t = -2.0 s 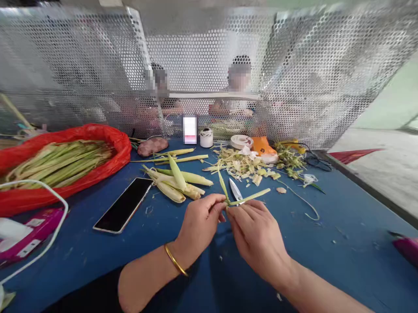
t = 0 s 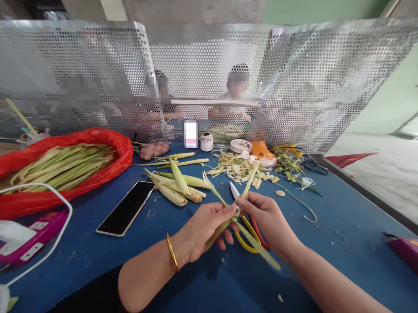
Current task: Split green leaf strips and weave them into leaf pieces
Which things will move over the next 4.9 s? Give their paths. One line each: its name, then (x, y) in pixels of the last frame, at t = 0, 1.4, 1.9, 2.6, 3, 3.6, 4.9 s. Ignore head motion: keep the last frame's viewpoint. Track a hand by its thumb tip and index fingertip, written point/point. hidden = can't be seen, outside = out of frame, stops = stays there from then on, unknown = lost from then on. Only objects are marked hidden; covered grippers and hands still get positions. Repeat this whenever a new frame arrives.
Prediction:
woven green leaf strips: (235, 215) (228, 204) (228, 207) (231, 211) (229, 213) (219, 204) (231, 218)
left hand: (238, 205)/(237, 220) (229, 205)/(232, 205) (228, 201)/(232, 202) (235, 204)/(239, 217) (234, 209)/(235, 218) (226, 201)/(226, 205) (238, 214)/(236, 224)
right hand: (236, 198)/(240, 212) (241, 202)/(238, 215) (240, 201)/(232, 208) (235, 203)/(229, 205) (236, 196)/(233, 207) (231, 216)/(227, 216) (236, 202)/(246, 214)

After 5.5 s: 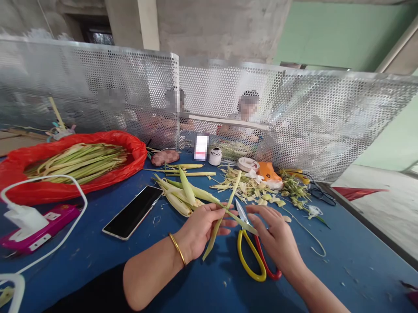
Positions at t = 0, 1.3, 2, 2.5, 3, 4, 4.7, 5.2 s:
woven green leaf strips: (226, 210) (240, 241) (227, 223) (219, 215) (231, 231) (240, 227) (225, 216) (239, 228)
left hand: (227, 210)/(232, 207) (247, 237)/(248, 257) (229, 204)/(232, 215) (220, 200)/(226, 206) (238, 217)/(241, 232) (240, 224)/(247, 229) (232, 214)/(231, 219) (243, 234)/(247, 238)
right hand: (249, 215)/(245, 214) (240, 233)/(238, 240) (242, 261)/(225, 245) (237, 248)/(223, 242) (225, 261)/(219, 258) (242, 218)/(242, 228) (237, 226)/(238, 239) (249, 226)/(244, 232)

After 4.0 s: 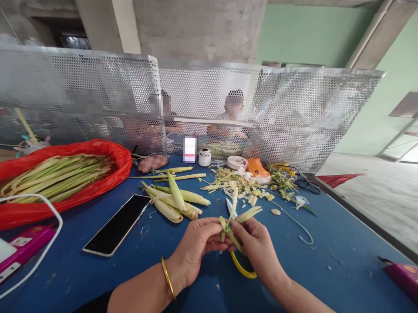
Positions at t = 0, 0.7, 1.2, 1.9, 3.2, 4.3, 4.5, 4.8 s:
woven green leaf strips: (228, 228) (214, 218) (227, 229) (229, 226) (226, 222) (226, 221) (226, 222) (229, 229)
left hand: (228, 225)/(236, 229) (220, 216)/(220, 221) (231, 235)/(236, 238) (232, 228)/(232, 224) (229, 225)/(226, 223) (227, 224)/(226, 222) (227, 227)/(227, 224) (227, 235)/(230, 232)
right hand: (229, 218)/(231, 228) (226, 227)/(229, 240) (237, 226)/(232, 232) (233, 219)/(237, 227) (232, 222)/(237, 234) (233, 224)/(237, 237) (233, 226)/(235, 237) (234, 227)/(231, 218)

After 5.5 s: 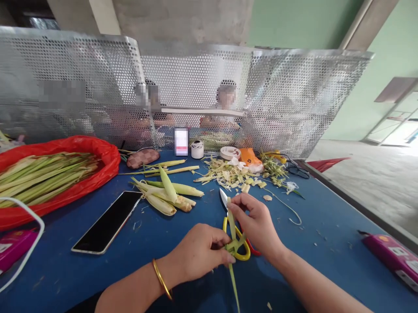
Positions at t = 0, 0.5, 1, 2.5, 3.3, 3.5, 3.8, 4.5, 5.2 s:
woven green leaf strips: (233, 247) (227, 224) (223, 223) (210, 208) (208, 211) (217, 218) (221, 227) (217, 220) (228, 246)
left hand: (233, 260)/(226, 265) (234, 234)/(228, 241) (232, 231)/(229, 239) (216, 207)/(217, 206) (216, 205)/(216, 213) (224, 214)/(223, 217) (228, 218)/(226, 235) (220, 208)/(217, 228) (235, 239)/(225, 266)
right hand: (231, 203)/(234, 213) (242, 192)/(243, 186) (222, 208)/(223, 213) (201, 245)/(206, 268) (222, 219)/(224, 231) (223, 206)/(229, 221) (220, 212)/(225, 223) (221, 208)/(223, 223) (219, 228)/(223, 233)

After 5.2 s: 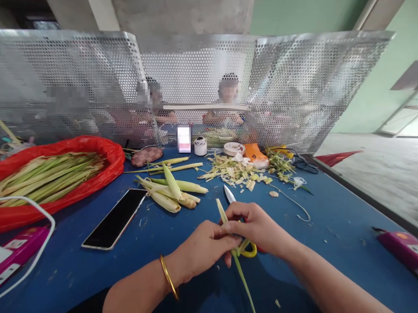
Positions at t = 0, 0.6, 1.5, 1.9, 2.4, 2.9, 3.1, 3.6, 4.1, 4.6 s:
woven green leaf strips: (233, 243) (240, 252) (217, 201) (221, 207) (218, 207) (215, 207) (216, 209) (214, 206) (227, 223) (229, 225)
left hand: (241, 236)/(231, 264) (245, 250)/(237, 281) (224, 206)/(225, 202) (224, 211)/(228, 208) (221, 209)/(222, 203) (223, 209)/(219, 207) (224, 209)/(219, 208) (219, 203)/(218, 206) (234, 215)/(223, 230) (237, 225)/(228, 237)
right hand: (223, 225)/(228, 230) (224, 215)/(238, 227) (232, 218)/(232, 226) (217, 226)/(221, 240) (216, 232)/(229, 247) (230, 213)/(226, 223) (228, 222)/(225, 234) (227, 218)/(227, 233) (225, 206)/(223, 216) (230, 205)/(229, 216)

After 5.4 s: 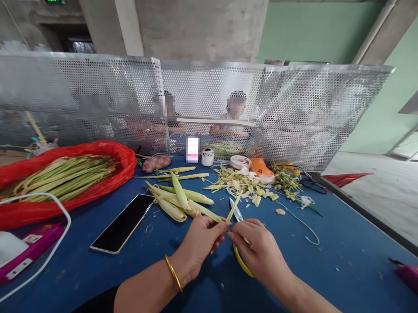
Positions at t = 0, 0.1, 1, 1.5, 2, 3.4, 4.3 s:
woven green leaf strips: (227, 224) (227, 226) (240, 259) (237, 242) (233, 238) (228, 220) (223, 220)
left hand: (235, 220)/(231, 227) (234, 220)/(231, 229) (248, 262)/(233, 282) (240, 228)/(244, 254) (241, 234)/(244, 249) (234, 226)/(236, 219) (229, 217)/(233, 218)
right hand: (231, 231)/(236, 248) (231, 236)/(234, 254) (232, 229)/(245, 241) (251, 212)/(247, 216) (234, 218)/(234, 233) (221, 237)/(222, 254) (233, 227)/(236, 239)

